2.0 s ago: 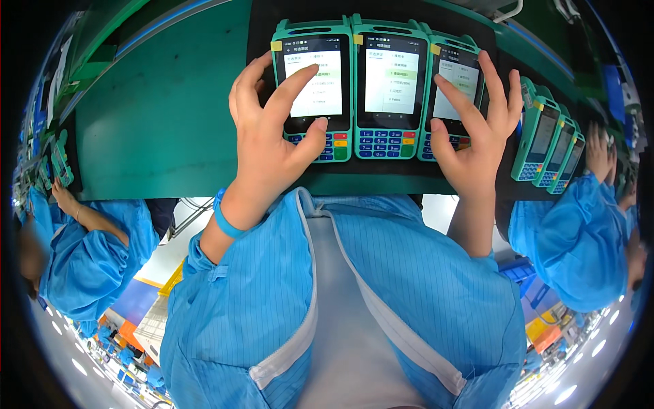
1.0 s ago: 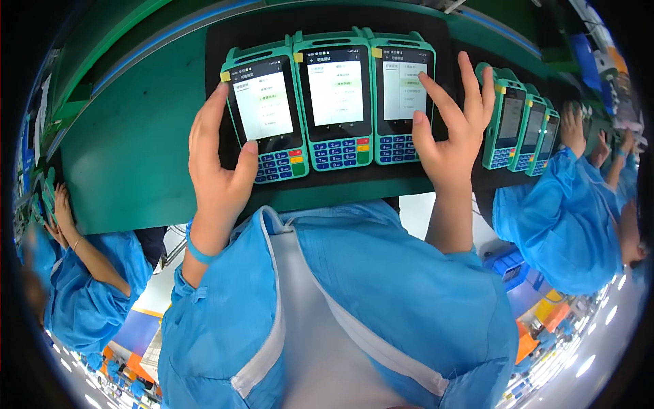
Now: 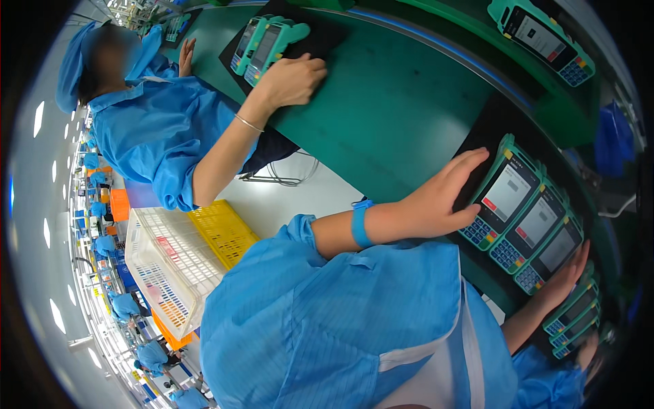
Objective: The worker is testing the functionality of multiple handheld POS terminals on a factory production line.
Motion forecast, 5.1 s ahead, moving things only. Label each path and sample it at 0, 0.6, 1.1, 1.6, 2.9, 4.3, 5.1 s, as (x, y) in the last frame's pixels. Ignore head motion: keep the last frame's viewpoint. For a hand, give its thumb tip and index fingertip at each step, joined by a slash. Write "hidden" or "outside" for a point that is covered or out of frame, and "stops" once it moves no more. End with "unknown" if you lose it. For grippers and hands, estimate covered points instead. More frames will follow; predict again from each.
black foam mat: (278, 53) (278, 53) (358, 80) (404, 105) (435, 122) stops
left hand: (472, 210)/(483, 153) (367, 194)/(376, 181) (358, 154)/(374, 136) (400, 201)/(415, 186) (484, 196)/(501, 123) (487, 202)/(494, 134) (267, 41)/(255, 34)
right hand: (577, 265)/(587, 243) (577, 262)/(586, 241) (575, 260)/(582, 236) (572, 258)/(581, 233) (546, 251)/(584, 233) (528, 241)/(582, 228) (556, 262)/(590, 242)

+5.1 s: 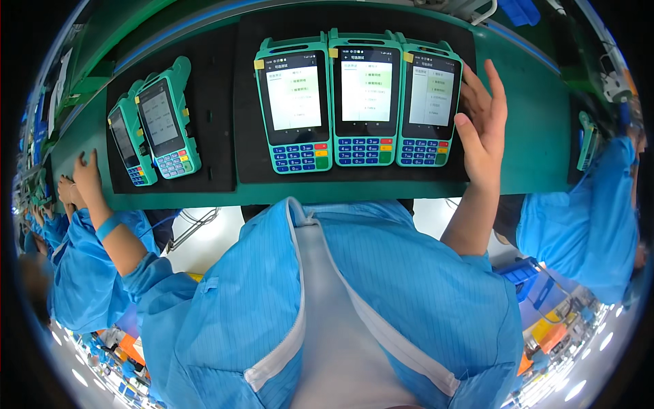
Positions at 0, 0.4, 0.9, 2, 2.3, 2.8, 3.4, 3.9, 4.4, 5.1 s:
green POS terminal: (130, 141) (130, 141) (216, 116) (324, 110) (320, 106) (300, 106) (279, 114) stops
green POS terminal: (167, 125) (167, 125) (291, 99) (401, 105) (393, 105) (378, 105) (395, 110) (403, 108) stops
black foam mat: (174, 119) (172, 119) (260, 103) (344, 104) stops
green POS terminal: (294, 105) (294, 105) (444, 111) (513, 135) stops
green POS terminal: (365, 99) (365, 99) (489, 120) (539, 140) stops
green POS terminal: (428, 104) (428, 104) (519, 123) (559, 146) stops
black foam mat: (356, 98) (356, 98) (462, 108) (521, 134) stops
left hand: (91, 146)/(82, 148) (108, 137)/(107, 147) (159, 112)/(152, 125) (298, 99)/(284, 72) (294, 96)/(283, 67) (281, 94)/(260, 54) (300, 103)/(273, 52) (309, 103)/(281, 53) (311, 100)/(286, 54) (311, 99)/(287, 54)
right hand: (457, 114)/(487, 64) (493, 111)/(514, 77) (503, 127)/(533, 86) (407, 88)/(428, 51) (408, 91)/(427, 49) (400, 95)/(410, 45) (416, 96)/(421, 54) (423, 92)/(430, 54) stops

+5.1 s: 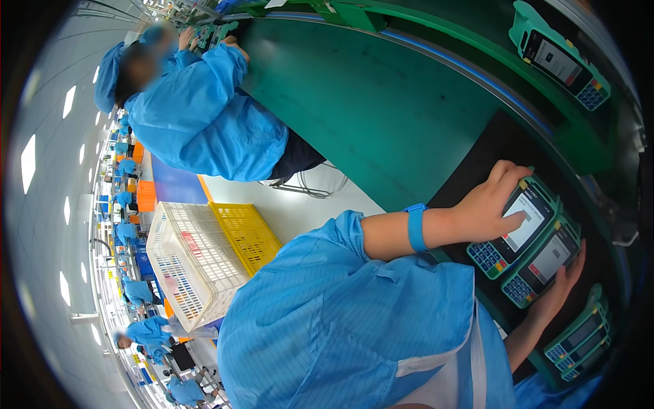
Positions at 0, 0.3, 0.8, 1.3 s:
left hand: (517, 218)/(526, 173) (516, 218)/(525, 174) (513, 221)/(529, 166) (500, 234)/(524, 164)
right hand: (565, 265)/(582, 241) (564, 265)/(581, 242) (560, 273)/(582, 245) (543, 276)/(580, 241)

